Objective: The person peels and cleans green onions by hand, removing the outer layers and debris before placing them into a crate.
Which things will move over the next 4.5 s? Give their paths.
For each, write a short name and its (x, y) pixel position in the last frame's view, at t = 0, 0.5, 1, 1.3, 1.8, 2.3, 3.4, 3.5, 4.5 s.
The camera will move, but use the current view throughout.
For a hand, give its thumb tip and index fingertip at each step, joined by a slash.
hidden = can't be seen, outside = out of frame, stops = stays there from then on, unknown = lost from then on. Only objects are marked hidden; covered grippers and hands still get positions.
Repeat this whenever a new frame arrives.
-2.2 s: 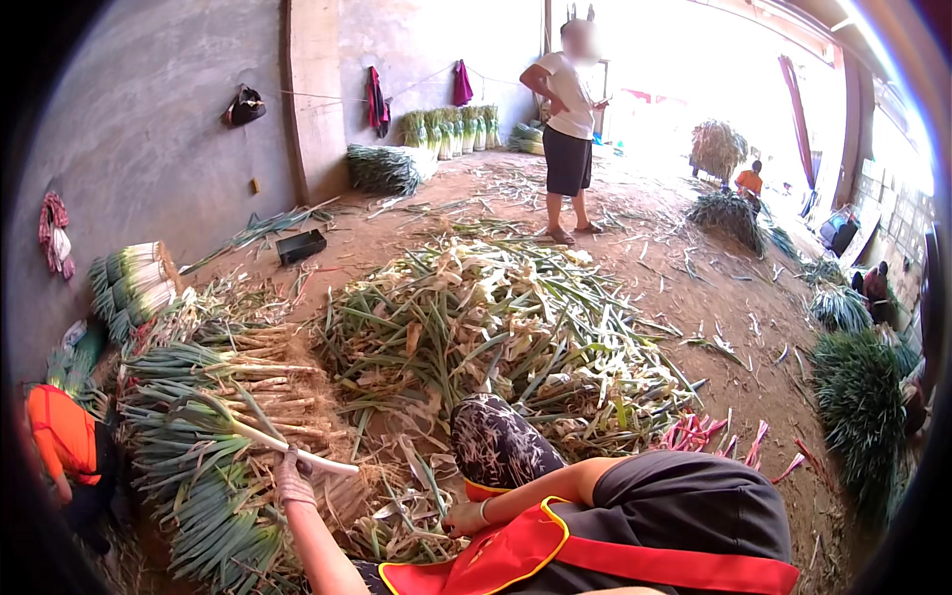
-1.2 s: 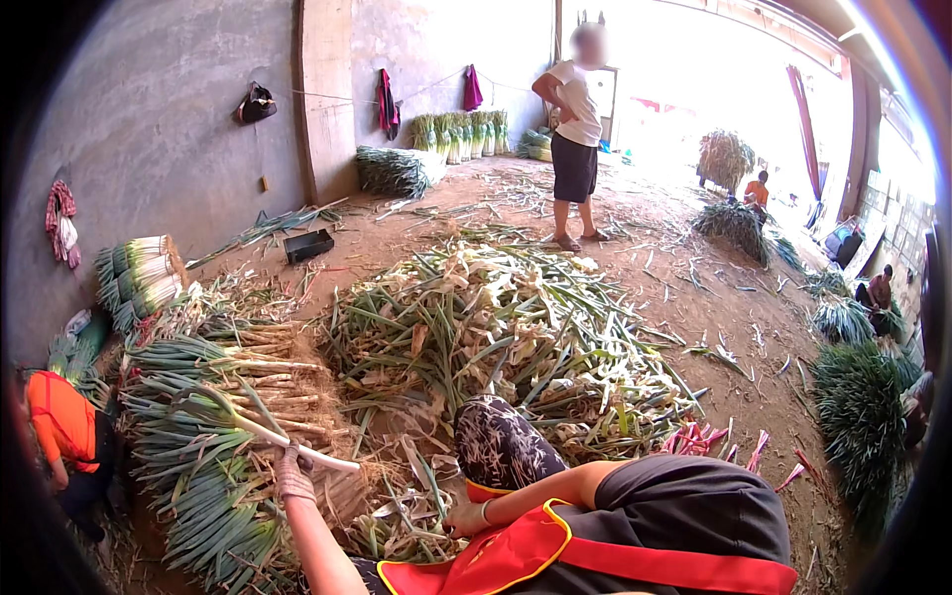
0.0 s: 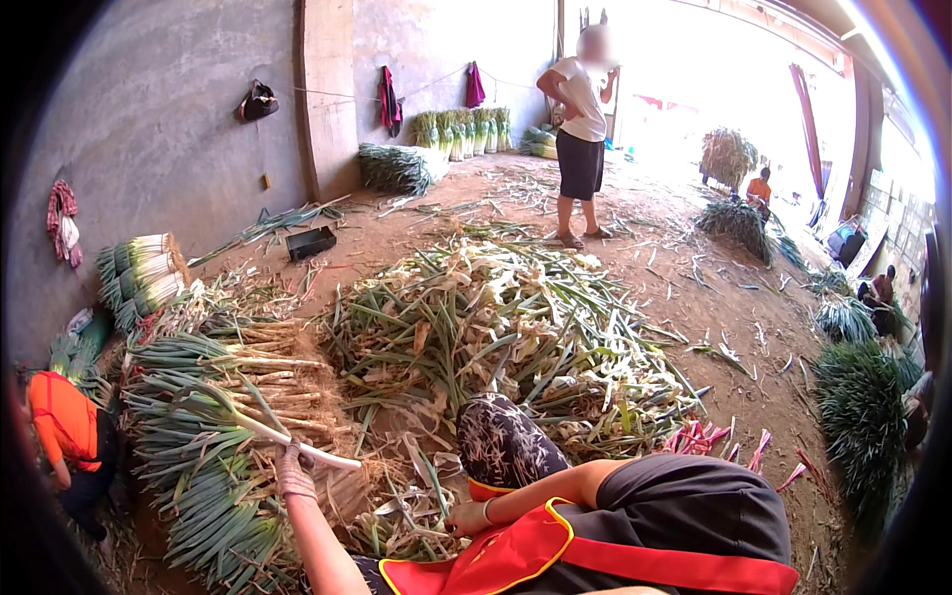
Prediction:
peeled green onion: (256, 425) (221, 440) hidden hidden outside outside hidden hidden hidden
long slender green onion: hidden hidden hidden hidden hidden hidden (233, 492) (232, 488) (240, 452)
left hand: (295, 439)/(288, 432) (245, 449)/(244, 454) unknown
right hand: (457, 538)/(453, 530) (457, 549)/(451, 541) (462, 550)/(456, 549) (456, 541)/(453, 541) (469, 528)/(465, 527) (451, 541)/(454, 538) (319, 494)/(322, 495) (322, 496)/(323, 494) (335, 490)/(330, 481)

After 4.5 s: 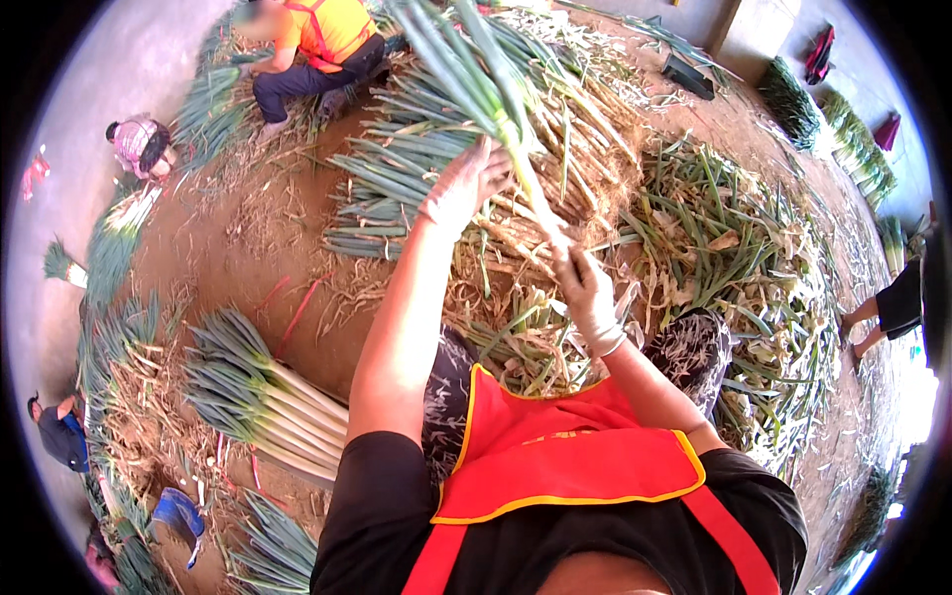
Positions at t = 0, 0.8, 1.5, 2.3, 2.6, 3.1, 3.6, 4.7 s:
long slender green onion: (516, 152) (475, 176) (513, 147) (549, 173) (482, 154) (480, 166) (486, 174) (490, 181)
left hand: (486, 146)/(506, 151) (454, 127)/(479, 131) (505, 127)/(520, 139) (545, 131)/(565, 147) (475, 103)/(502, 107) (463, 119)/(481, 125) (472, 124)/(491, 130) (487, 136)/(505, 141)
right hand: (558, 262)/(561, 252) (574, 272)/(579, 272) (551, 185)/(544, 185) (539, 265)/(526, 261) (568, 377)/(569, 370) (901, 231)/(897, 227) (887, 318)/(892, 318) (819, 306)/(824, 296)

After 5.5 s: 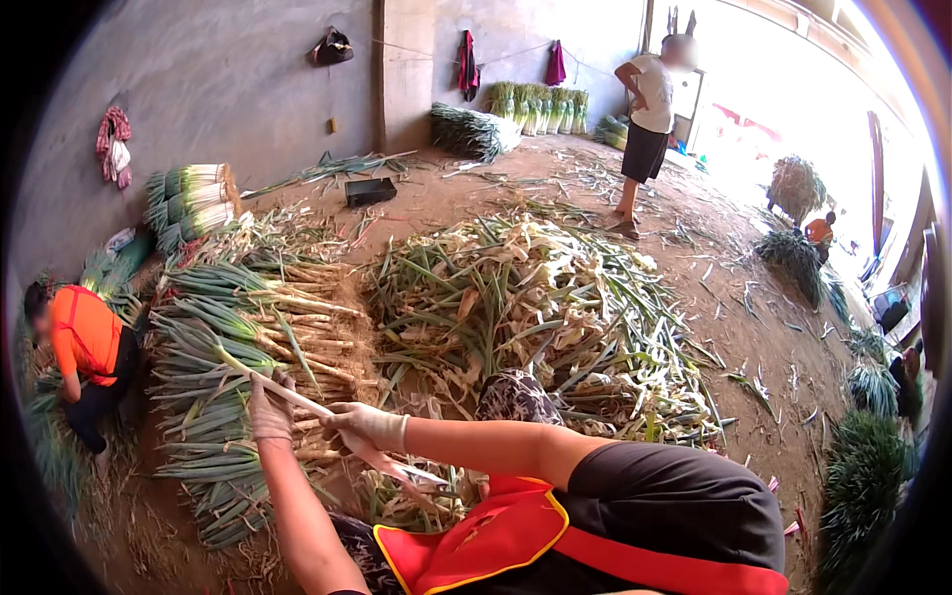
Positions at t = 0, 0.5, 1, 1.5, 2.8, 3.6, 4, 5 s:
long slender green onion: (268, 385) (244, 406) (204, 407) (214, 403) (109, 507) hidden outside outside
left hand: (243, 376)/(258, 371) (233, 395)/(244, 396) (200, 394)/(206, 388) (199, 396)/(207, 388) (174, 525)/(152, 515) unknown
right hand: (319, 425)/(318, 429) (358, 481)/(356, 480) (410, 467)/(407, 465) (413, 457)/(419, 449) (428, 495)/(425, 492) (441, 494)/(438, 489) (440, 495)/(440, 490) (410, 481)/(409, 472)

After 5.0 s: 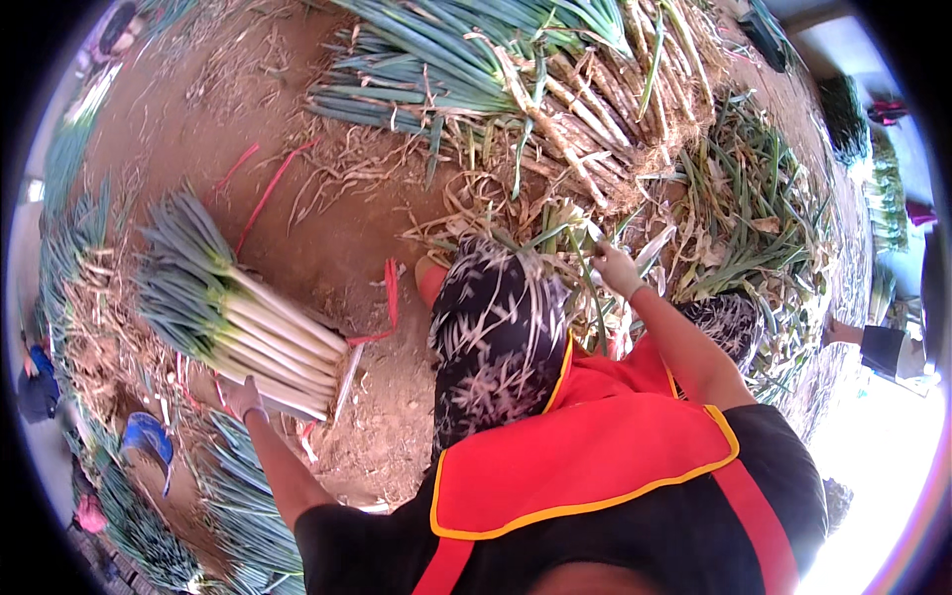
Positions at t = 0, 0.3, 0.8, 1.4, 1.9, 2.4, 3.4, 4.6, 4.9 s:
thick green onion with spreading leaves: (521, 98) (523, 101) (541, 58) (596, 70) (592, 35) (622, 79) (631, 85) (618, 79) (618, 85)
left hand: (248, 380)/(211, 374) (287, 345)/(264, 338) (492, 74)/(478, 67) (633, 47)/(623, 28) (629, 50)/(630, 41) (627, 66)/(633, 64) (677, 37)/(722, 64) (663, 22)/(685, 41) (681, 34)/(714, 54)
right hand: (593, 259)/(597, 249) (586, 196)/(586, 186) (591, 205)/(585, 205) (659, 143)/(656, 142) (650, 235)/(634, 224) (684, 255)/(676, 240) (679, 269)/(636, 305) (687, 174)/(659, 160) (636, 199)/(615, 191)

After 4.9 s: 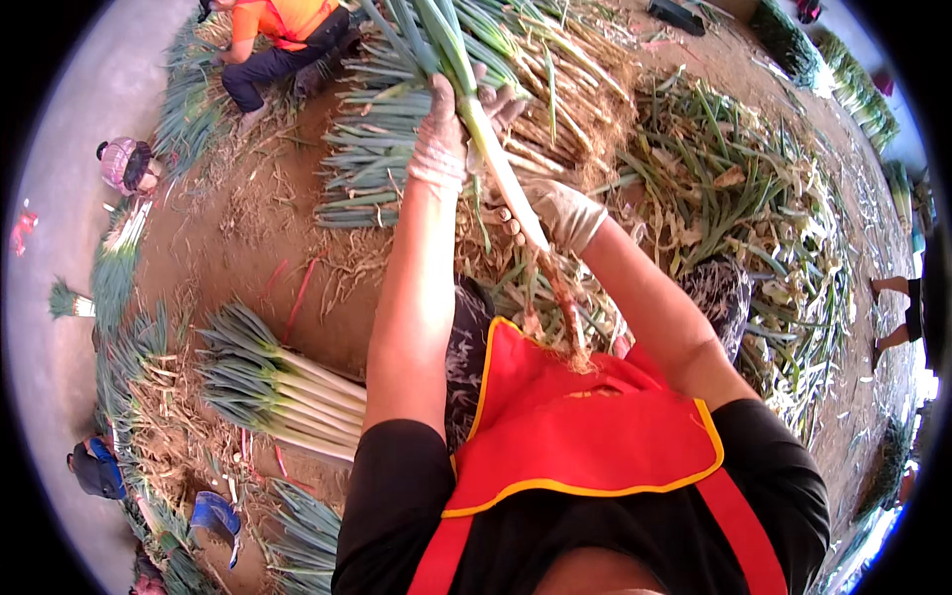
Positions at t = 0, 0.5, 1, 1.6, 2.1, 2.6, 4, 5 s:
thick green onion with spreading leaves: (479, 126) (429, 123) (412, 126) (383, 134) (379, 140) (387, 136) (372, 157) (438, 117)
left hand: (433, 82)/(482, 70) (377, 78)/(415, 69) (375, 96)/(396, 98) (324, 110)/(355, 102) (298, 122)/(334, 87) (310, 112)/(348, 84) (335, 127)/(354, 129) (405, 87)/(427, 88)
right hand: (507, 197)/(494, 200) (581, 298)/(585, 295) (523, 217)/(514, 199) (506, 215)/(513, 181) (512, 195)/(499, 207) (496, 175)/(492, 176) (534, 265)/(529, 256) (566, 263)/(573, 241)

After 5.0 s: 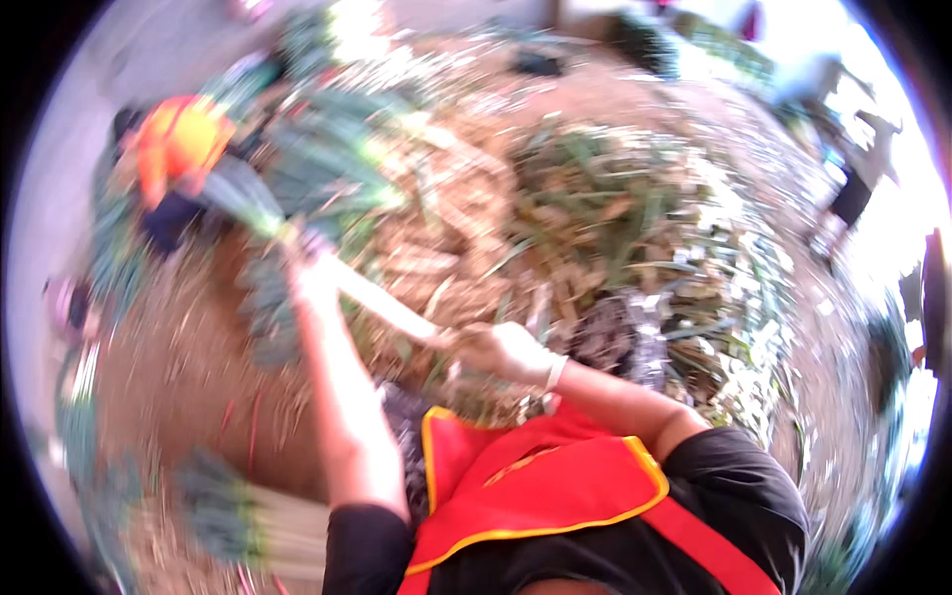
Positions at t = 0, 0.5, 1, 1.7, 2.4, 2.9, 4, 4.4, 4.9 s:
thick green onion with spreading leaves: (315, 257) (385, 219) (389, 218) (374, 219) (377, 216) (342, 235) (379, 227) stops
left hand: (284, 232)/(303, 227) (366, 195)/(382, 190) (368, 195)/(386, 187) (355, 191)/(370, 184) (361, 203)/(379, 195) (317, 207)/(333, 195) (366, 200)/(380, 198) stops
right hand: (462, 357)/(464, 333) (476, 337)/(473, 343) (476, 331)/(469, 351) (508, 373)/(511, 365) (421, 330)/(431, 334) (492, 353)/(489, 343) (448, 356)/(454, 351) (448, 357)/(455, 353) (443, 360)/(450, 358)

